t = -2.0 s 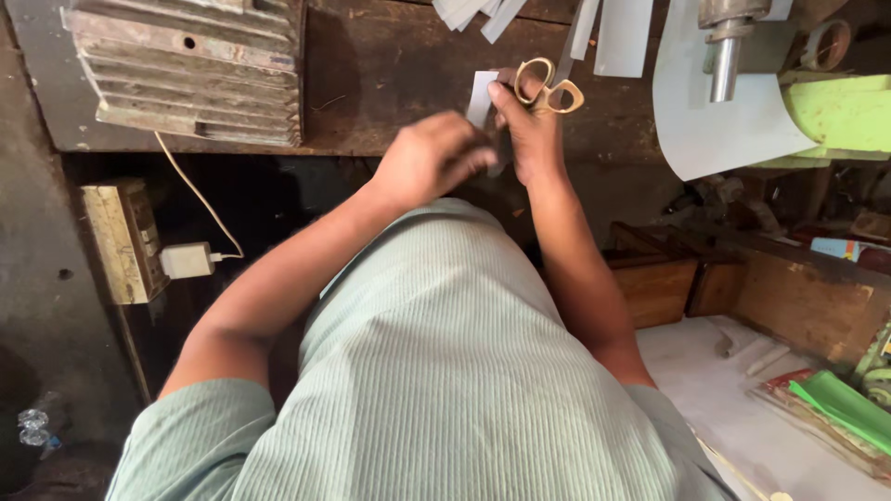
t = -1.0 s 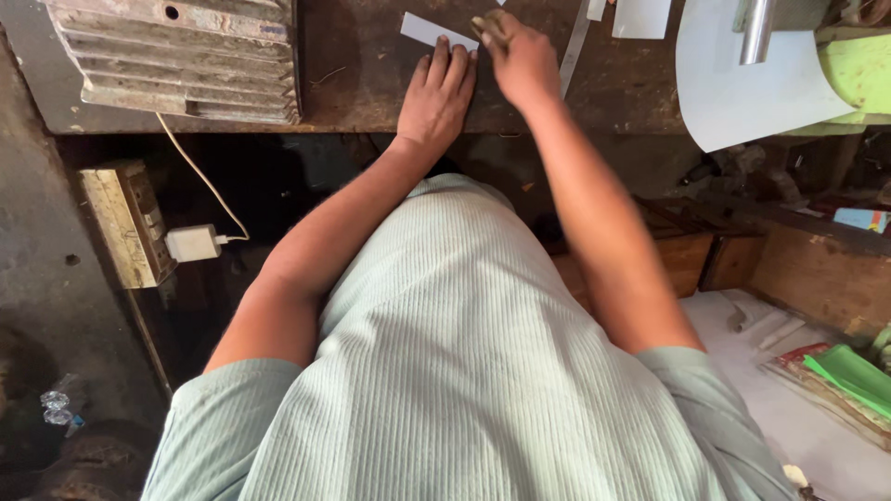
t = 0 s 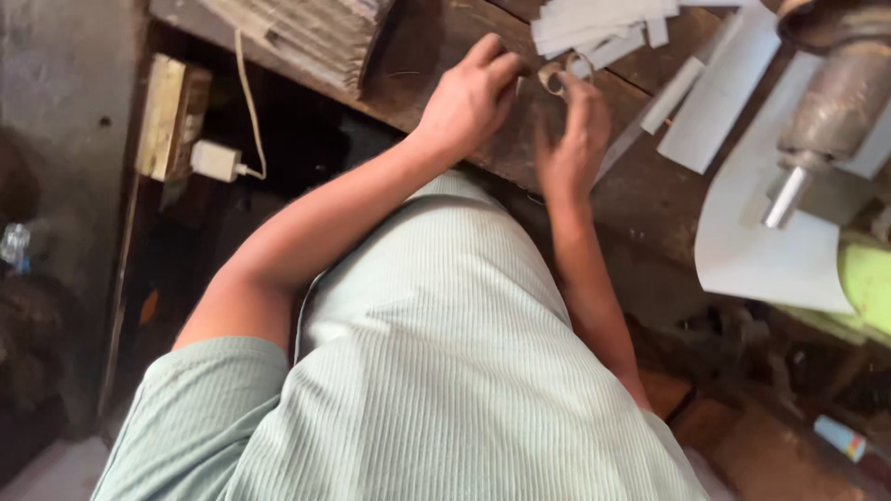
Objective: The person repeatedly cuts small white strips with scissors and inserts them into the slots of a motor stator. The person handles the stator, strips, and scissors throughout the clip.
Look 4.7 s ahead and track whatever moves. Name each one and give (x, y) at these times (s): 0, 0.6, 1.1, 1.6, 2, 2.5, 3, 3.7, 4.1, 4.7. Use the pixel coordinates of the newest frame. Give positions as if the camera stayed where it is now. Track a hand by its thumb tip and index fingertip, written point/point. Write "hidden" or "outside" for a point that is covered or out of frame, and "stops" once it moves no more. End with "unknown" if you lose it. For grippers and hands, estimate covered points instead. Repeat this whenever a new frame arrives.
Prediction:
brass-handled scissors: (560, 100) (571, 121) stops
small white strip: (467, 69) (405, 59) hidden hidden hidden (419, 125) (395, 69) (397, 68) (398, 68) hidden
left hand: (511, 87)/(515, 68) (379, 123)/(372, 109) (365, 141)/(360, 132) (376, 142)/(372, 134) (374, 155)/(369, 147) (414, 133)/(405, 126) (382, 132)/(376, 115) (371, 157)/(365, 144) (366, 156)/(359, 142) (351, 143)/(342, 127)
right hand: (539, 104)/(565, 78) (391, 59)/(399, 41) (379, 40)/(385, 31) (367, 43)/(379, 42) unknown

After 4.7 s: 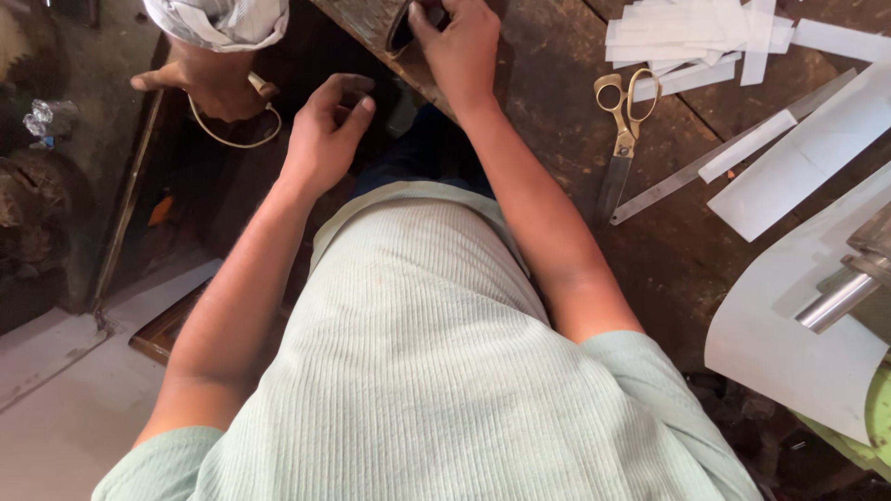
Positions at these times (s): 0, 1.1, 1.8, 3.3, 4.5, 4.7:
finned metal motor stator: (376, 22) outside outside outside outside outside
small white strip: hidden hidden hidden hidden (675, 102) (544, 198)
left hand: (369, 104)/(366, 84) (361, 42)/outside outside outside (402, 124)/(404, 98) (525, 212)/(542, 179)
right hand: (417, 12)/(428, 4) (471, 5)/outside (524, 44)/(521, 30) (512, 51)/(508, 41) (701, 117)/(715, 91) (578, 194)/(590, 180)

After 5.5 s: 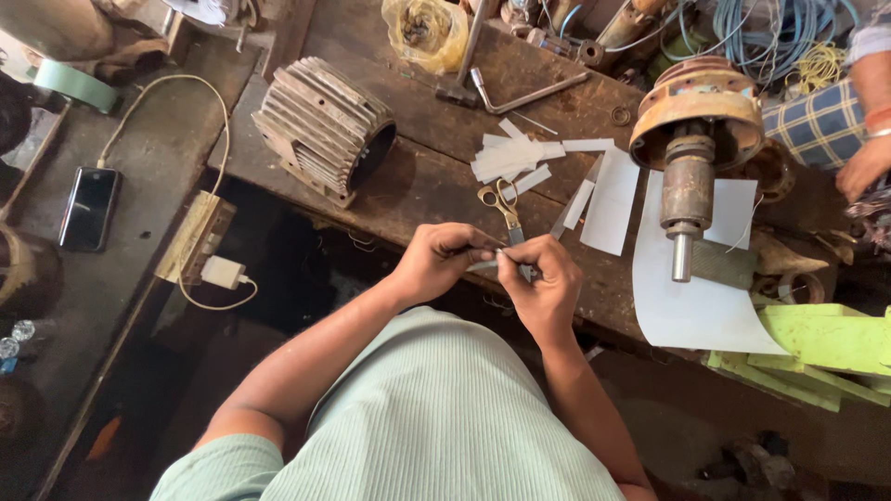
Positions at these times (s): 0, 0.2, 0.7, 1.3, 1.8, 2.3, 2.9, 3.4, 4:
small white strip: (490, 262) (486, 237) (431, 222) (421, 211) (421, 216) (407, 212) (411, 248) (424, 205) (464, 208)
left hand: (489, 253)/(491, 245) (485, 232)/(486, 218) (436, 206)/(432, 194) (392, 216)/(399, 181) (416, 208)/(417, 192) (413, 205)/(411, 193) (419, 223)/(414, 213) (474, 220)/(474, 215) (476, 242)/(488, 220)
right hand: (501, 253)/(510, 255) (497, 236)/(504, 233) (449, 212)/(457, 203) (446, 209)/(450, 198) (447, 204)/(456, 194) (420, 209)/(426, 203) (438, 235)/(444, 228) (493, 228)/(512, 212) (504, 222)/(507, 217)

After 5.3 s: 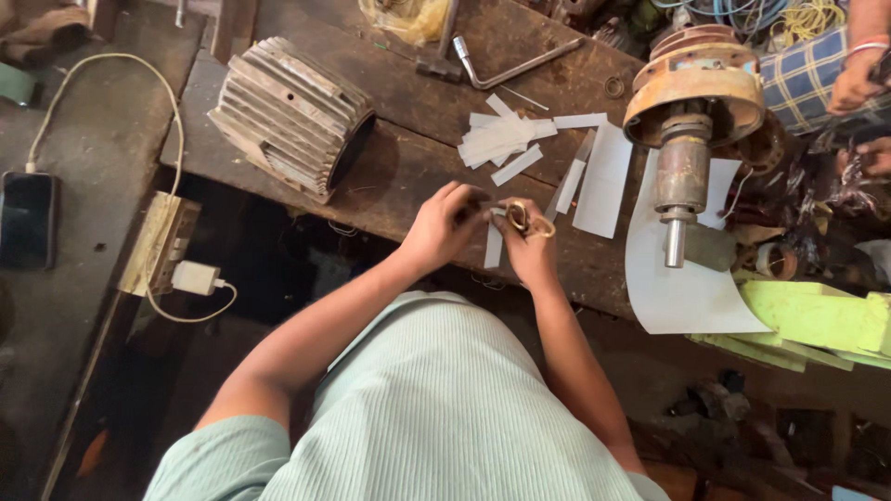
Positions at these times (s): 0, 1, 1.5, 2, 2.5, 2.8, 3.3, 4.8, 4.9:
brass-handled scissors: (526, 225) (468, 219) (475, 215) (486, 195) (499, 209) stops
small white strip: (494, 241) (435, 195) (433, 196) (403, 201) (365, 207) hidden hidden hidden hidden
left hand: (489, 225)/(478, 213) (449, 237)/(459, 208) (452, 231)/(458, 208) (438, 206)/(449, 189) (350, 201)/(345, 192) (316, 230)/(300, 217) (307, 233)/(289, 219) unknown
right hand: (498, 215)/(503, 206) (472, 211)/(476, 201) (470, 206)/(473, 199) (474, 200)/(489, 175) (362, 212)/(364, 192) (330, 173)/(331, 166) (328, 171)/(331, 169) (329, 172)/(337, 161) (330, 177)/(340, 170)

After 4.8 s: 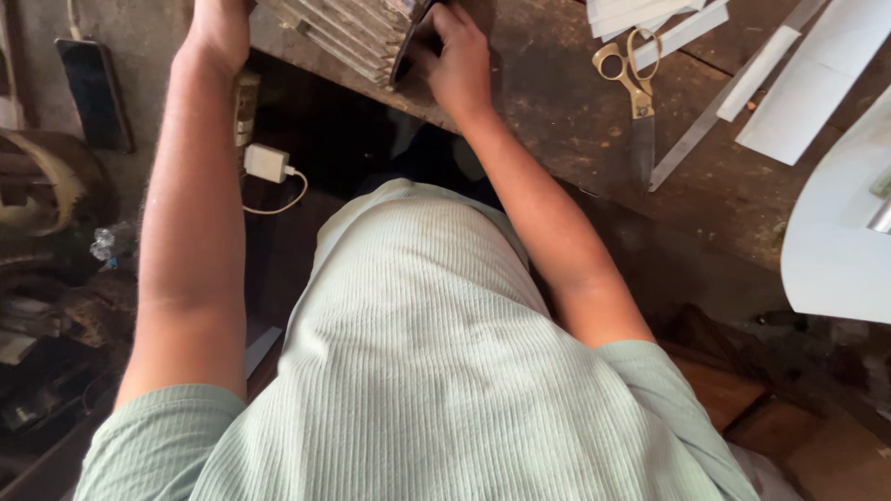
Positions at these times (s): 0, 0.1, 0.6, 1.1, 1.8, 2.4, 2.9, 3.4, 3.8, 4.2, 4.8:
small white strip: hidden hidden hidden hidden hidden hidden hidden (546, 126) (608, 142) (646, 204) (569, 229)
right hand: (407, 41)/(418, 24) (409, 50)/(421, 39) (513, 26)/(524, 12) (419, 49)/(411, 20) (429, 41)/(414, 6) (424, 28)/(416, 7) (580, 23)/(601, 0) (523, 170)/(535, 147) (599, 165)/(605, 163) (656, 203)/(669, 196) (592, 233)/(607, 237)

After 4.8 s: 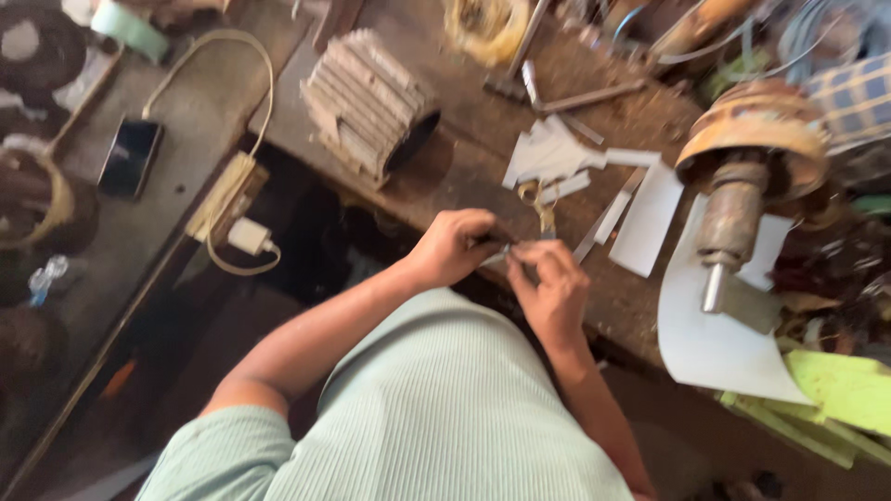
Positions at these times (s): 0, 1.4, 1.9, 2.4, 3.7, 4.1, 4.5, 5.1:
brass-handled scissors: (544, 218) (544, 218) (544, 218) (544, 218) (518, 224) (504, 237) (534, 235) (535, 250)
small white strip: (497, 255) (457, 205) (454, 197) (449, 226) (480, 201) (482, 200) (474, 190) (518, 216)
left hand: (502, 249)/(503, 238) (445, 209)/(455, 181) (457, 196)/(457, 187) (464, 204)/(461, 197) (475, 240)/(495, 219) (475, 242)/(491, 223) (487, 232)/(502, 226) (505, 207)/(498, 197)
right hand: (513, 256)/(522, 255) (485, 211)/(494, 200) (464, 201)/(471, 196) (479, 216)/(484, 211) (512, 225)/(517, 217) (508, 238)/(512, 229) (518, 226)/(517, 228) (519, 230)/(525, 228)

